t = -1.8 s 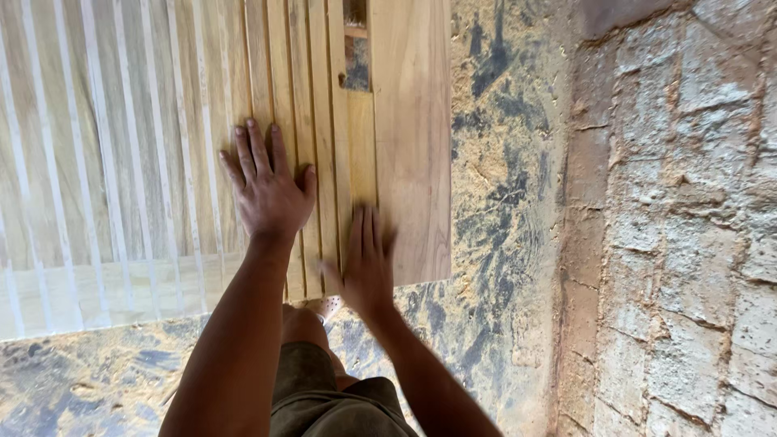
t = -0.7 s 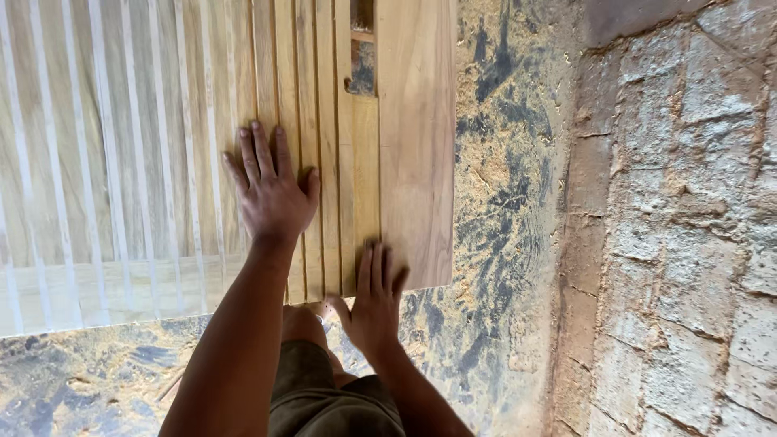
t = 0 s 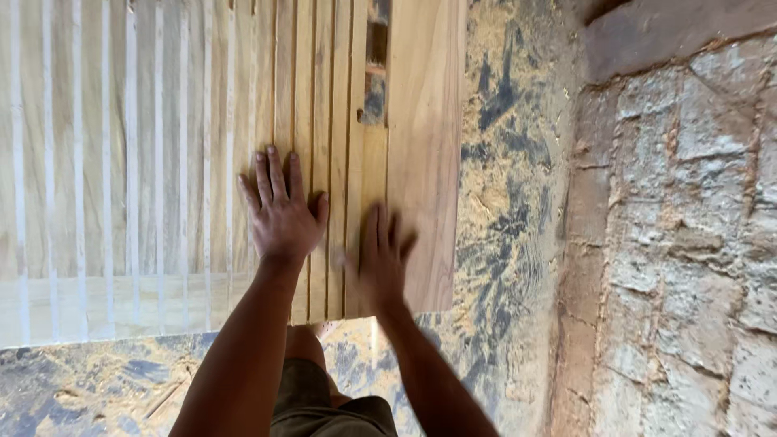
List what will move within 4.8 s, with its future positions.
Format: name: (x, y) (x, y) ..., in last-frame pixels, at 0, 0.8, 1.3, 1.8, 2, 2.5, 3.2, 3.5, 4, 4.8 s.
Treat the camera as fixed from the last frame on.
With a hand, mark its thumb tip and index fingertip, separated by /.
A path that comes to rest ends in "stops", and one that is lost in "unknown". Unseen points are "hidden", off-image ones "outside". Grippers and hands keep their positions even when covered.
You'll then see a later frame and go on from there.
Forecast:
small piece of brown sandpaper: hidden hidden hidden (380, 125) (370, 264) (369, 228) hidden hidden hidden hidden
right hand: (335, 247)/(375, 206) (338, 205)/(381, 166) (341, 157)/(384, 122) (339, 164)/(379, 130) (325, 313)/(365, 268) (328, 268)/(368, 226) (331, 232)/(371, 192) (332, 226)/(371, 185) (334, 197)/(376, 159) (338, 158)/(384, 123)

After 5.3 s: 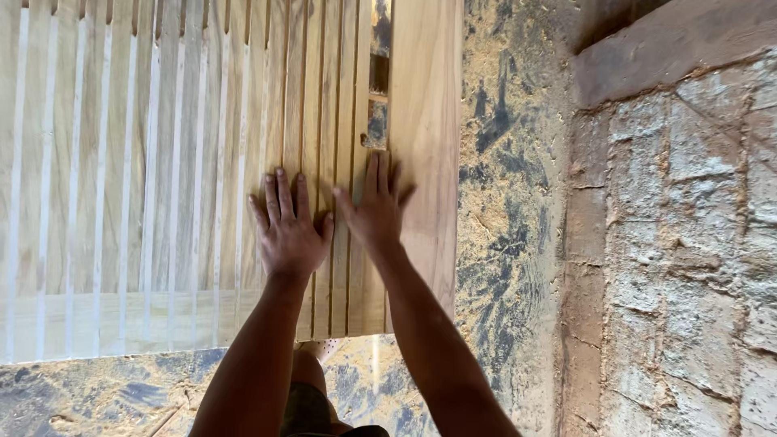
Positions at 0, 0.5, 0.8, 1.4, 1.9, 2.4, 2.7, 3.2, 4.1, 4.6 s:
small piece of brown sandpaper: (378, 155) (375, 148) (373, 210) hidden hidden hidden (371, 301) (373, 287) (366, 294) (366, 268)
left hand: (329, 217)/(297, 178) (329, 218)/(295, 179) (327, 213)/(293, 173) (326, 208)/(294, 168) (329, 207)/(298, 163) (331, 223)/(302, 183) (331, 253)/(299, 215) (328, 232)/(294, 197) (324, 245)/(288, 209) (324, 247)/(289, 210)
right hand: (336, 190)/(375, 156) (337, 180)/(376, 154) (329, 233)/(372, 198) (341, 240)/(383, 215) (335, 242)/(376, 219) (336, 256)/(376, 232) (337, 278)/(376, 250) (331, 337)/(373, 293) (328, 346)/(364, 296) (339, 304)/(361, 267)

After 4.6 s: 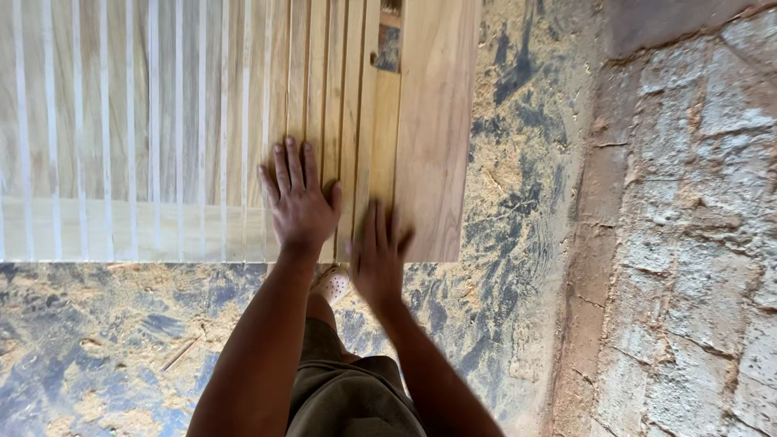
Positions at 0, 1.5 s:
small piece of brown sandpaper: (376, 203) (354, 241)
left hand: (337, 179)/(303, 138) (326, 256)/(317, 248)
right hand: (348, 235)/(371, 202) (341, 275)/(350, 241)

